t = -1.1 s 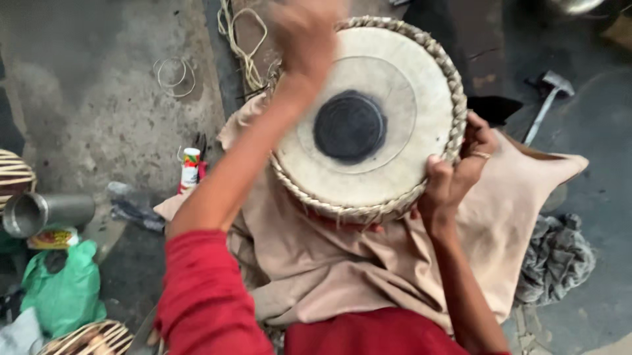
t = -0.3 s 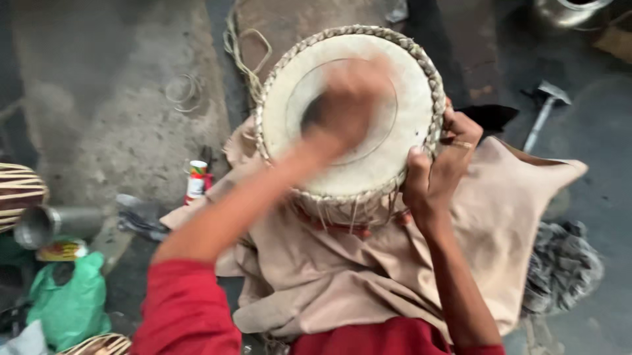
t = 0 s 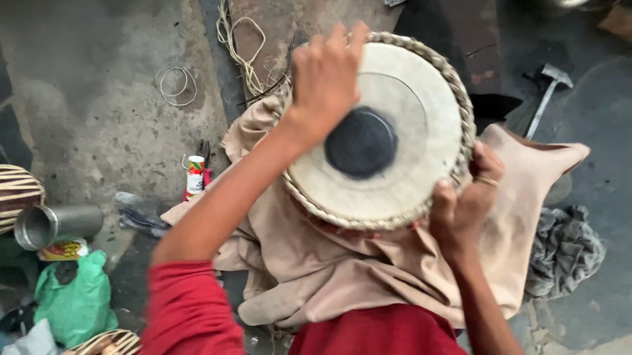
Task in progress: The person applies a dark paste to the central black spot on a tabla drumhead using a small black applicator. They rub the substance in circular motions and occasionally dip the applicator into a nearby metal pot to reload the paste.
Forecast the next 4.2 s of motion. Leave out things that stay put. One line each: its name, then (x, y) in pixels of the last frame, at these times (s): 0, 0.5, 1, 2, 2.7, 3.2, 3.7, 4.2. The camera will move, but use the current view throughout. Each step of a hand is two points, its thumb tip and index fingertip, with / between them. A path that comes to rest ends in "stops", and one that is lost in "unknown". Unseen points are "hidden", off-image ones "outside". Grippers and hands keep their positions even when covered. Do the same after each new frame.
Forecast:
tabla drum with black spot: (375, 131) (385, 143) (390, 143) (391, 148) (380, 150) (349, 123) (351, 117) (366, 121)
left hand: (336, 62)/(344, 34) (333, 69)/(332, 69) (334, 65)/(331, 68) (337, 77)/(330, 74) (326, 85)/(326, 60) (368, 103)/(368, 98) (335, 54)/(335, 54) (312, 8)/(314, 12)
right hand: (444, 176)/(479, 142) (416, 248)/(414, 209) (429, 285)/(421, 223) (406, 259)/(404, 216) (452, 178)/(488, 135) (436, 159)/(454, 116) (428, 151)/(457, 104) (449, 154)/(472, 104)

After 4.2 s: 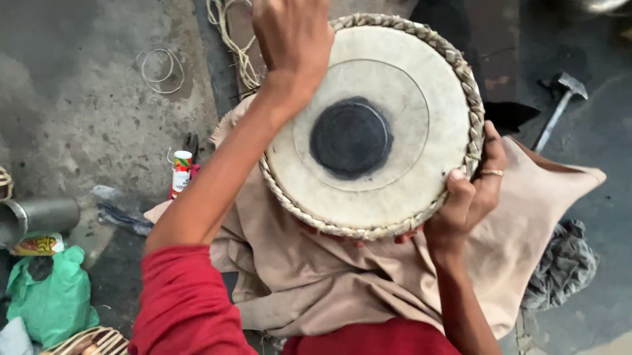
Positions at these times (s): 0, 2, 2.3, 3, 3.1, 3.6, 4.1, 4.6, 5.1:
tabla drum with black spot: (370, 126) (382, 124) (392, 138) (396, 146) (396, 147) (401, 147) (413, 143) (435, 134) (444, 126)
small black stone applicator: hidden hidden hidden (394, 230) (433, 207) (471, 209) (443, 169) hidden hidden
right hand: (458, 170)/(486, 117) (477, 187)/(505, 145) (483, 199)/(512, 151) (382, 218)/(402, 192) (407, 200)/(431, 177) (564, 169)/(496, 162) (453, 160)/(443, 133) (440, 73)/(453, 75) (404, 87)/(416, 79)

